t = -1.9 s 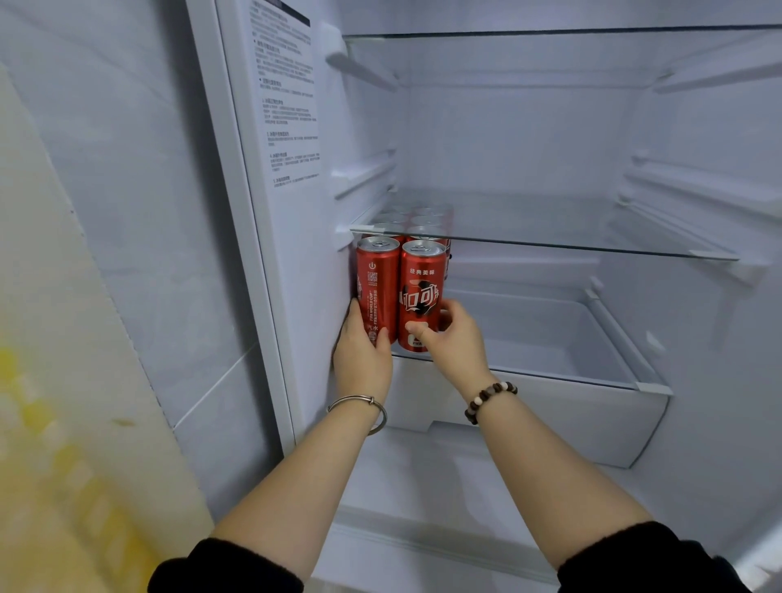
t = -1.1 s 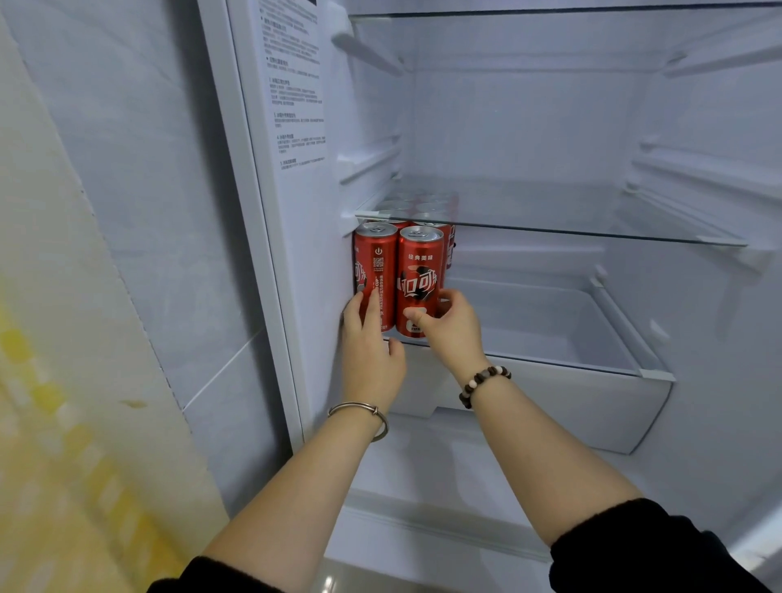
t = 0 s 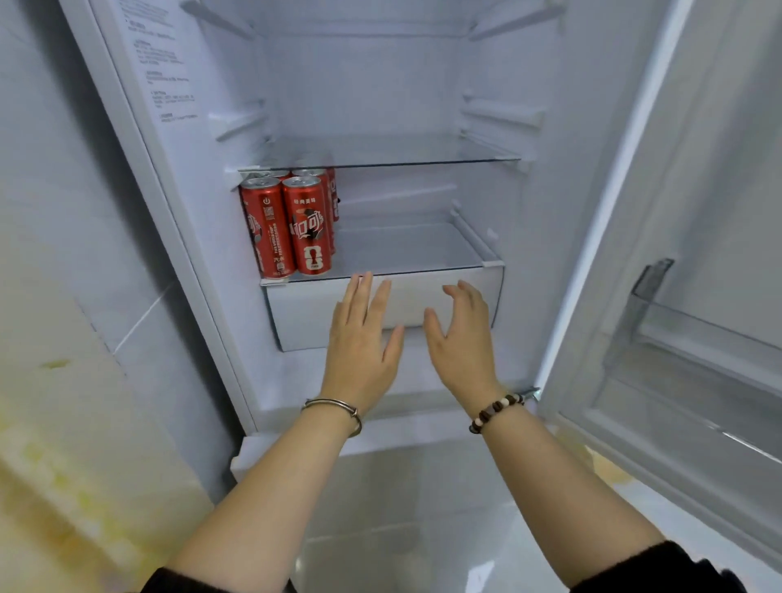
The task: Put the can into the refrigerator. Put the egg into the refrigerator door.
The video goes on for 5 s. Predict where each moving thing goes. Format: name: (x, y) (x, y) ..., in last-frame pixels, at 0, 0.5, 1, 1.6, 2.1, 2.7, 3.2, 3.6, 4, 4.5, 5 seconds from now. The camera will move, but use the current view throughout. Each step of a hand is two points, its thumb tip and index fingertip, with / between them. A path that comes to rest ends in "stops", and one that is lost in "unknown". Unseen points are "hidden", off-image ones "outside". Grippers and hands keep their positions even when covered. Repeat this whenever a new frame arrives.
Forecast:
left hand: (398, 322)/(385, 277) (595, 469)/(588, 406) unknown
right hand: (428, 308)/(444, 284) (650, 468)/(669, 441) unknown

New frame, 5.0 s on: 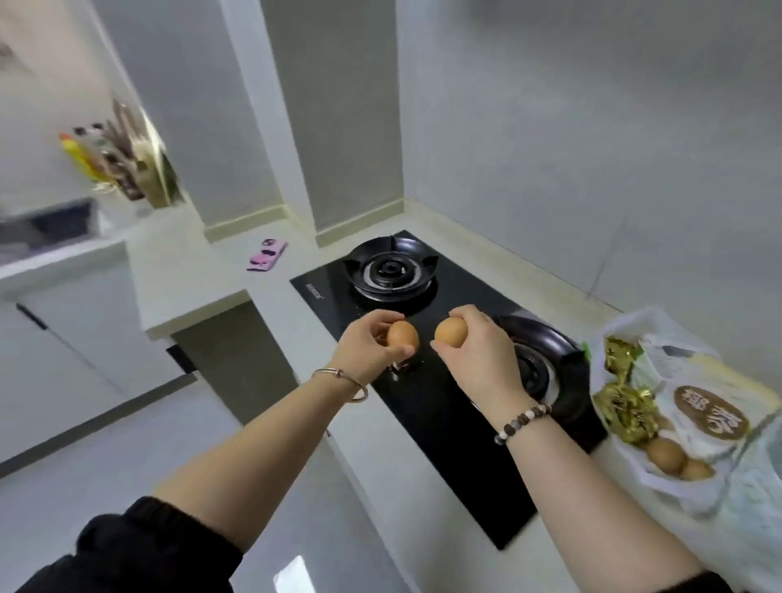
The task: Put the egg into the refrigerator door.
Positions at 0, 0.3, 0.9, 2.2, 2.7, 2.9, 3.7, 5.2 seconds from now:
brown egg: (402, 336) (104, 407) hidden hidden hidden hidden hidden hidden
brown egg: (451, 333) (172, 385) hidden hidden hidden hidden hidden hidden
left hand: (414, 351)/(408, 320) (105, 432)/(97, 390) unknown
right hand: (432, 339)/(448, 312) (116, 413)/(131, 362) unknown

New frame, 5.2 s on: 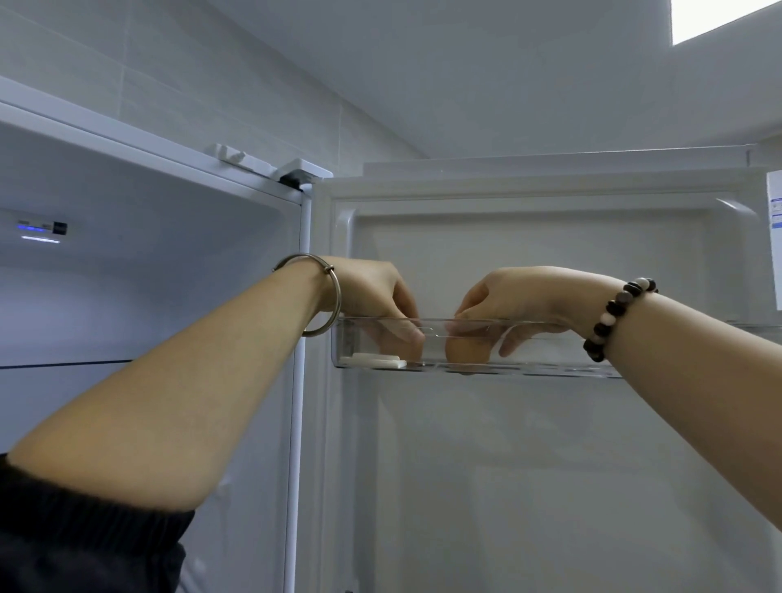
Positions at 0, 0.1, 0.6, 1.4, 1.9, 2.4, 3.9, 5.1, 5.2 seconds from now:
left hand: (429, 340)/(423, 339) (428, 339)/(423, 336) (425, 337)/(422, 336) (531, 283)/(524, 242) outside unknown
right hand: (443, 330)/(454, 337) (444, 332)/(452, 337) (443, 334)/(446, 331) (593, 259)/(605, 234) outside unknown

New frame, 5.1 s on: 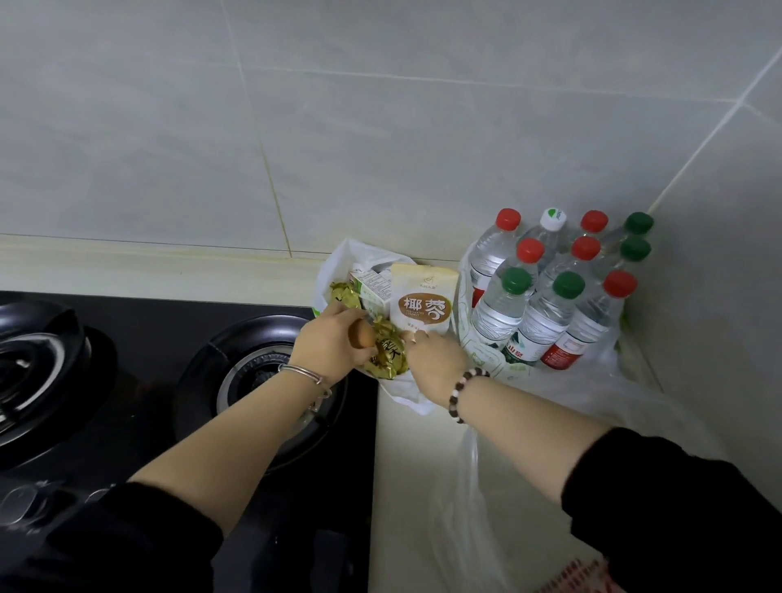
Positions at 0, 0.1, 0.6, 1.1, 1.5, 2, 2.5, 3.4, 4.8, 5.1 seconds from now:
brown egg: (362, 334) (353, 338) (341, 350) (308, 337) (18, 499) hidden hidden hidden hidden hidden
brown egg: hidden hidden hidden (372, 330) (151, 431) hidden hidden hidden hidden hidden
left hand: (374, 350)/(365, 313) (363, 355)/(357, 317) (357, 367)/(342, 335) (339, 348)/(319, 324) (22, 476)/(47, 467) unknown
right hand: (427, 358)/(413, 341) (427, 357)/(419, 338) (423, 355)/(411, 343) (364, 323)/(364, 318) (139, 411)/(133, 423) unknown

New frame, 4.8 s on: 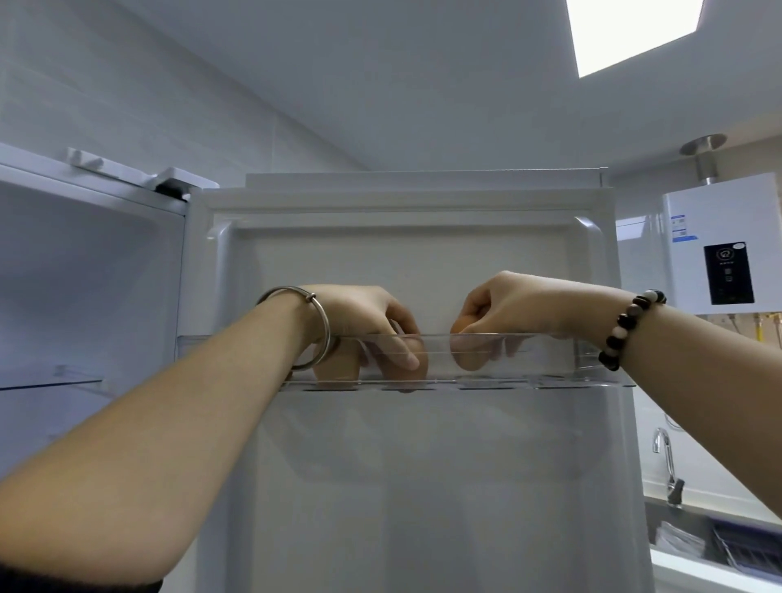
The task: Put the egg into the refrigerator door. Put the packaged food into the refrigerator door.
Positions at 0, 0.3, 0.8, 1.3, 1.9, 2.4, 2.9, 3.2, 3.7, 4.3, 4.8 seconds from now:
brown egg: (472, 344) (474, 359) (476, 366) (475, 365) (472, 364) (472, 364) (472, 364) hidden hidden hidden hidden
left hand: (415, 367)/(422, 349) (421, 350)/(421, 350) (420, 351)/(423, 349) (422, 350)/(425, 348) (420, 294)/(418, 300) (452, 291)/(434, 288) outside unknown
right hand: (445, 342)/(457, 340) (453, 363)/(460, 359) (444, 346)/(457, 353) (446, 347)/(456, 350) (441, 307)/(456, 324) (500, 281)/(500, 287) outside unknown

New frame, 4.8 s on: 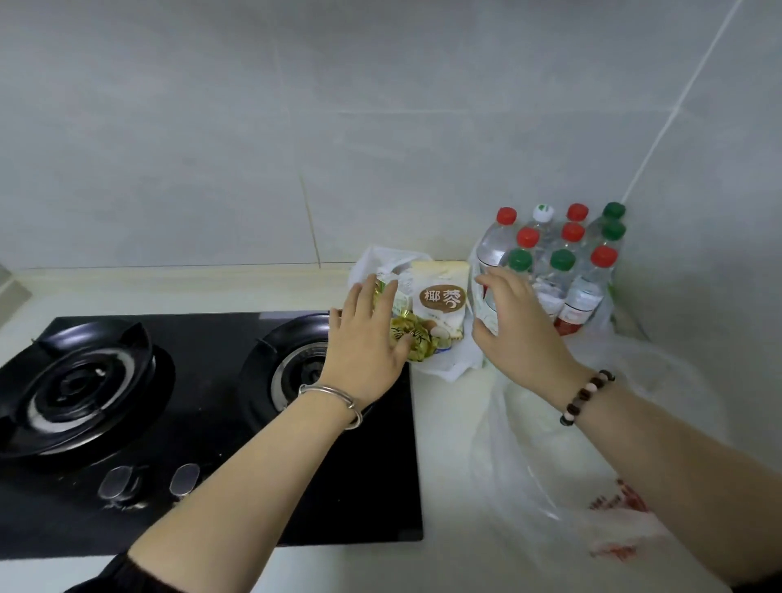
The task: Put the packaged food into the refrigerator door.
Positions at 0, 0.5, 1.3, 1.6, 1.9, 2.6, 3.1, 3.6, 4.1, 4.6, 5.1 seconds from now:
gold foil snack packet: (412, 335) (413, 331) (411, 335) (414, 336) (395, 315) (360, 297) (354, 296) (345, 301) (364, 311) (340, 306) (237, 386)
gold foil snack packet: hidden hidden hidden hidden (418, 337) (402, 328) (402, 332) (404, 338) (414, 303) (408, 281) (312, 338)
left hand: (407, 330)/(390, 275) (409, 346)/(402, 306) (401, 355)/(404, 314) (399, 354)/(414, 310) (400, 332)/(383, 286) (349, 278)/(372, 295) (341, 283)/(370, 290) (344, 292)/(359, 294) (354, 305)/(371, 305) (327, 297)/(348, 302) (224, 380)/(247, 371)
right hand: (478, 319)/(476, 276) (442, 333)/(441, 300) (434, 335)/(426, 312) (437, 335)/(431, 309) (440, 333)/(438, 307) (398, 349)/(416, 315) (404, 352)/(418, 321) (403, 356)/(418, 325) (401, 324)/(423, 311) (391, 308)/(410, 296) (298, 371)/(324, 340)

